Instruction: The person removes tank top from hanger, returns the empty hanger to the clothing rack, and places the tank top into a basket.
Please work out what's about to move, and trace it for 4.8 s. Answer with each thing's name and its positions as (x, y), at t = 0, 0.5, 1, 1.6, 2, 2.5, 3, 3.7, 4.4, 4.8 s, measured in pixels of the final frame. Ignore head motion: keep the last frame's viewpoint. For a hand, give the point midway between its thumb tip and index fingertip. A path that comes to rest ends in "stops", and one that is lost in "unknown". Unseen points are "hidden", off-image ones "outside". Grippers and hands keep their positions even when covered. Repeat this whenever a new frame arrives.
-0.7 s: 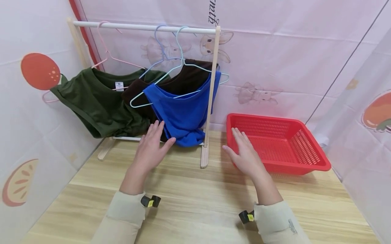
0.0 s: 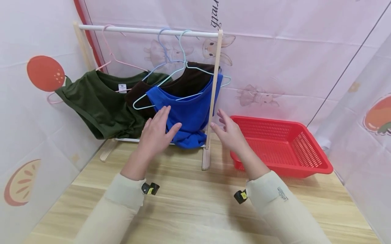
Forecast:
light turquoise wire hanger: (185, 83) (185, 83) (185, 83) (185, 83) (185, 83) (186, 83) (186, 84) (184, 79) (181, 80) (178, 90)
left hand: (173, 116) (171, 100) (166, 87) (166, 77) (169, 76) (171, 73) (172, 77) (169, 74) (169, 69) (169, 77)
right hand: (211, 116) (211, 103) (210, 96) (207, 98) stops

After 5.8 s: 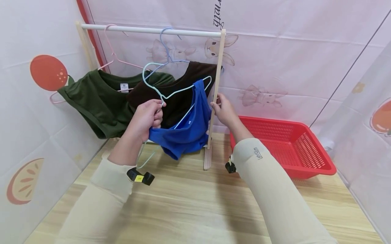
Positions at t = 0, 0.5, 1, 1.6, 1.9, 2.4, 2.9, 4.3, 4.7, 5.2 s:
light turquoise wire hanger: (172, 112) (168, 120) (168, 125) (169, 128) (165, 127) (164, 128) (163, 128) stops
left hand: (161, 105) (158, 113) (158, 120) (160, 122) (155, 122) (152, 123) (153, 124) (147, 123) stops
right hand: (209, 99) (209, 100) (209, 100) (210, 98) (211, 94) (202, 95) (184, 104) (200, 99) (205, 97) (208, 98)

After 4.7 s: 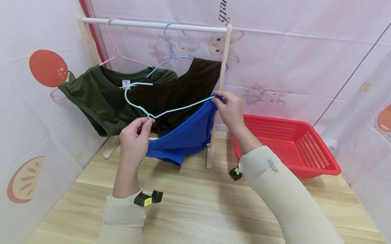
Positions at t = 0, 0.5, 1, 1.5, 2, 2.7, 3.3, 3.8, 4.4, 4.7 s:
blue tank top: (188, 134) (187, 135) (187, 134) (187, 135) (187, 138) (186, 142) (183, 145) (179, 149) (178, 149) (181, 147)
light turquoise wire hanger: (165, 125) (165, 126) (165, 125) (164, 125) (165, 126) (170, 125) (171, 123) (170, 120) (172, 120) (174, 120)
left hand: (151, 121) (150, 121) (149, 120) (149, 121) (151, 121) (156, 121) (157, 121) (157, 119) (159, 119) (161, 119)
right hand: (210, 95) (212, 96) (212, 97) (212, 98) (211, 101) (202, 109) (191, 121) (183, 129) (175, 139) (172, 143)

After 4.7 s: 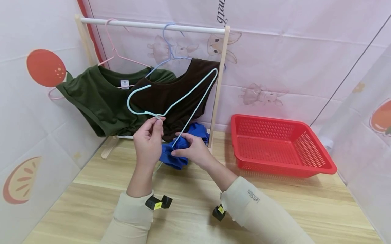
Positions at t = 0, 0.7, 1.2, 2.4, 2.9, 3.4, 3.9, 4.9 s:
blue tank top: (180, 146) (182, 147) (181, 149) (181, 151) (182, 153) (182, 155) (183, 156) (186, 156)
light turquoise wire hanger: (173, 120) (175, 118) (177, 115) (178, 114) (181, 114) (181, 113) (182, 111) (184, 104)
left hand: (160, 119) (163, 118) (164, 113) (167, 113) (171, 114) (171, 112) (174, 109) (178, 96)
right hand: (170, 143) (172, 146) (176, 143) (181, 145) (183, 149) (181, 152) (183, 156) (194, 153)

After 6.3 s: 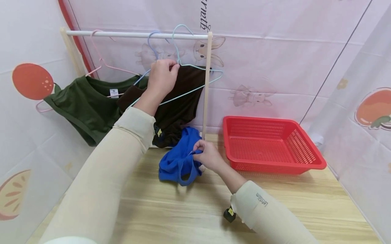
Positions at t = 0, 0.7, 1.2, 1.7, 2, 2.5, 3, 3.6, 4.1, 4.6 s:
blue tank top: (181, 158) (181, 158) (181, 158) (182, 155) (183, 155) (189, 156) (191, 151) stops
left hand: (177, 66) (178, 71) (178, 73) (185, 81) (196, 101) (198, 138) (194, 150) (194, 153) (191, 146) (190, 143)
right hand: (191, 154) (191, 154) (192, 152) (196, 146) (196, 146) (199, 143) (199, 138) (195, 149) (190, 159) (184, 149)

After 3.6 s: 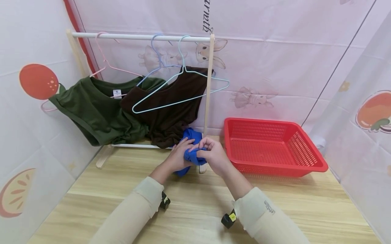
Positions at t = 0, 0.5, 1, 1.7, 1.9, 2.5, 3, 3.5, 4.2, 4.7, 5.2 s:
blue tank top: (192, 153) (191, 149) (192, 150) (193, 149) (192, 149) (194, 149) (194, 147) (194, 147) (194, 143) stops
left hand: (195, 154) (192, 147) (192, 144) (194, 142) (193, 140) (188, 142) (186, 137) (189, 135) (194, 138) (196, 143) (194, 145)
right hand: (196, 150) (191, 159) (185, 150) (187, 143) (187, 143) (192, 143) (193, 142) (191, 141) (190, 144) (193, 143) (195, 144)

